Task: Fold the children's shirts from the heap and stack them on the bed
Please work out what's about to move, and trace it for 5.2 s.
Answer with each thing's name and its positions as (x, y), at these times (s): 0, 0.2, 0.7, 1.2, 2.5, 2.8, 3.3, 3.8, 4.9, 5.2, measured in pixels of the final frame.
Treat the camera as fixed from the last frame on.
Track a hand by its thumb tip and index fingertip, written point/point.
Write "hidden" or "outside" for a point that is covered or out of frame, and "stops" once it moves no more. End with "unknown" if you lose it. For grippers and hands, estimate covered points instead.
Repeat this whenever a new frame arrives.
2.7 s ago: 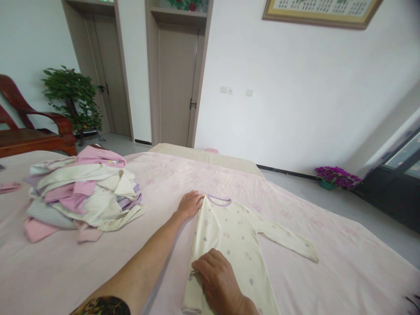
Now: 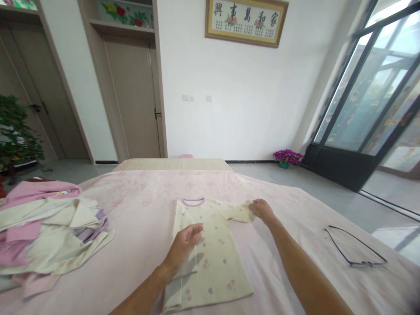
cream patterned shirt with purple collar: (207, 249) (208, 251) (202, 248) (194, 246) (195, 246) (196, 247) (197, 248) (196, 251) (197, 240) (195, 238)
left hand: (201, 233)/(204, 225) (198, 212)/(199, 211) (189, 198)/(190, 196) (173, 193)/(173, 192) unknown
right hand: (245, 202)/(248, 203) (218, 200)/(216, 196) (233, 250)/(231, 229) (212, 245)/(209, 237) (209, 213)/(205, 207) (211, 205)/(206, 202) (214, 208)/(211, 202) (210, 255)/(206, 233) (213, 200)/(210, 196) (211, 200)/(208, 199)

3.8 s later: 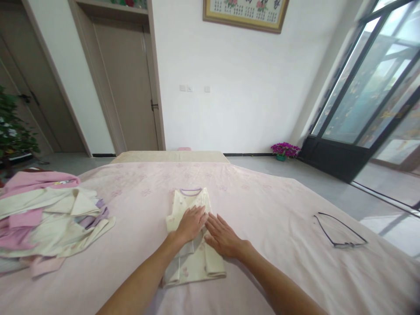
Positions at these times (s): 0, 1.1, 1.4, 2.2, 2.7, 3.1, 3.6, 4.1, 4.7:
cream patterned shirt with purple collar: (194, 234) (194, 226) (193, 224) (194, 229) (194, 227) (193, 227) (194, 229) (195, 234) (191, 229)
left hand: (207, 216)/(208, 210) (215, 227)/(213, 211) (211, 225)/(213, 212) (179, 219)/(179, 217) (203, 243)/(216, 236) (211, 246)/(216, 247) (218, 263)/(221, 251) (192, 221)/(194, 212) (185, 262)/(193, 239)
right hand: (207, 238)/(203, 219) (211, 190)/(207, 186) (208, 190)/(206, 189) (208, 190)/(206, 189) (209, 190)/(206, 189) (209, 190)/(206, 189) (209, 189)/(207, 187) (200, 196)/(201, 187) (194, 251)/(189, 228)

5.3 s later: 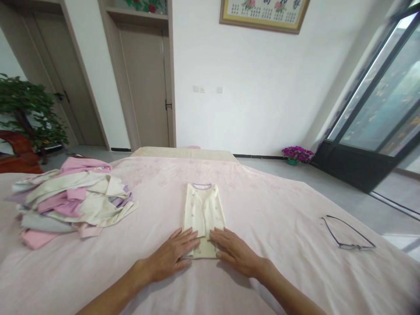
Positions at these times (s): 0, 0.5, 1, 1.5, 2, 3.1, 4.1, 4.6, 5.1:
cream patterned shirt with purple collar: (203, 218) (204, 218) (204, 219) (205, 205) (203, 205) (205, 202) (200, 202) (200, 202) (204, 207)
left hand: (190, 262)/(201, 241) (177, 246)/(189, 238) (184, 239)/(190, 235) (185, 206)/(185, 214) (186, 206)/(187, 199) (190, 211)/(195, 203) (183, 194)/(183, 195) (191, 195)/(187, 196) (183, 208)/(188, 206)
right hand: (220, 255)/(211, 235) (229, 248)/(219, 244) (228, 242)/(218, 233) (224, 206)/(221, 207) (222, 206)/(223, 197) (222, 207)/(216, 200) (219, 199)/(219, 193) (214, 196)/(215, 197) (224, 208)/(220, 208)

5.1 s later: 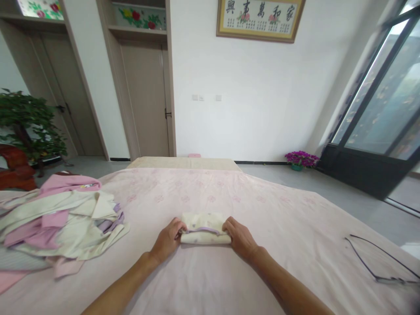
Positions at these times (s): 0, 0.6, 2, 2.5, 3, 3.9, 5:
cream patterned shirt with purple collar: (205, 229) (205, 231) (233, 194) (256, 200) (263, 203) stops
pink shirt with cream sleeves: (60, 199) (60, 199) (60, 199) (60, 199) (60, 199) (60, 199) (34, 204)
left hand: (180, 232)/(186, 230) (181, 231)/(185, 230) (171, 231)/(172, 218) (172, 232)/(174, 221) (172, 233)/(174, 221) (172, 238)/(181, 234) (78, 188)/(78, 188)
right hand: (229, 231)/(224, 231) (230, 235)/(224, 235) (242, 191)/(241, 188) (264, 201)/(266, 195) (253, 212)/(250, 210) (225, 234)/(224, 221) (225, 234)/(224, 223)

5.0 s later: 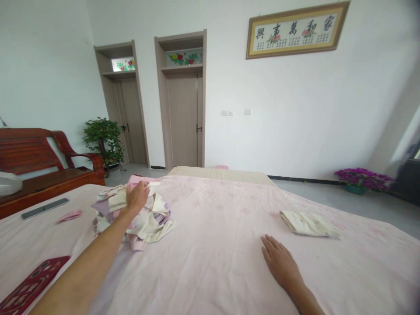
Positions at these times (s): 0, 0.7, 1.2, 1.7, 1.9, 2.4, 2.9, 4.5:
pink shirt with cream sleeves: (135, 194) (208, 261) (209, 267) (212, 267) (210, 268) (217, 257) (215, 249) (229, 272)
left hand: (151, 187)/(151, 187) (180, 218)/(179, 219) (192, 244)/(198, 236) (210, 234)/(212, 228) (216, 228)/(217, 225) (230, 225)/(230, 219) (211, 202)/(210, 201) unknown
right hand: (265, 249)/(263, 238) (272, 250)/(267, 242) (240, 237)/(233, 227) (225, 216)/(220, 215) (226, 219)/(225, 215) (227, 223)/(226, 221) (247, 227)/(241, 232) (283, 208)/(285, 217)

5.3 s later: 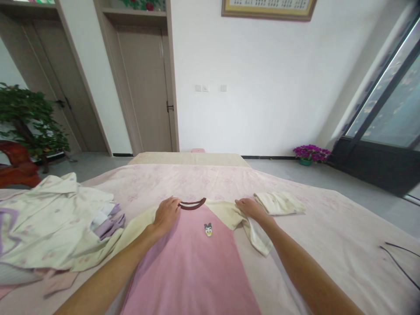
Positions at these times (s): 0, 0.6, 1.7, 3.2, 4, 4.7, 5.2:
pink shirt with cream sleeves: (192, 262) (197, 265) (187, 276) (185, 276) (203, 279) (204, 270) (197, 282)
left hand: (179, 206)/(183, 200) (205, 225)/(206, 210) outside/(186, 312) outside outside (182, 274)/(187, 248) outside
right hand: (236, 201)/(239, 209) (271, 214)/(271, 214) (201, 282)/(194, 252) (172, 272)/(176, 246) unknown

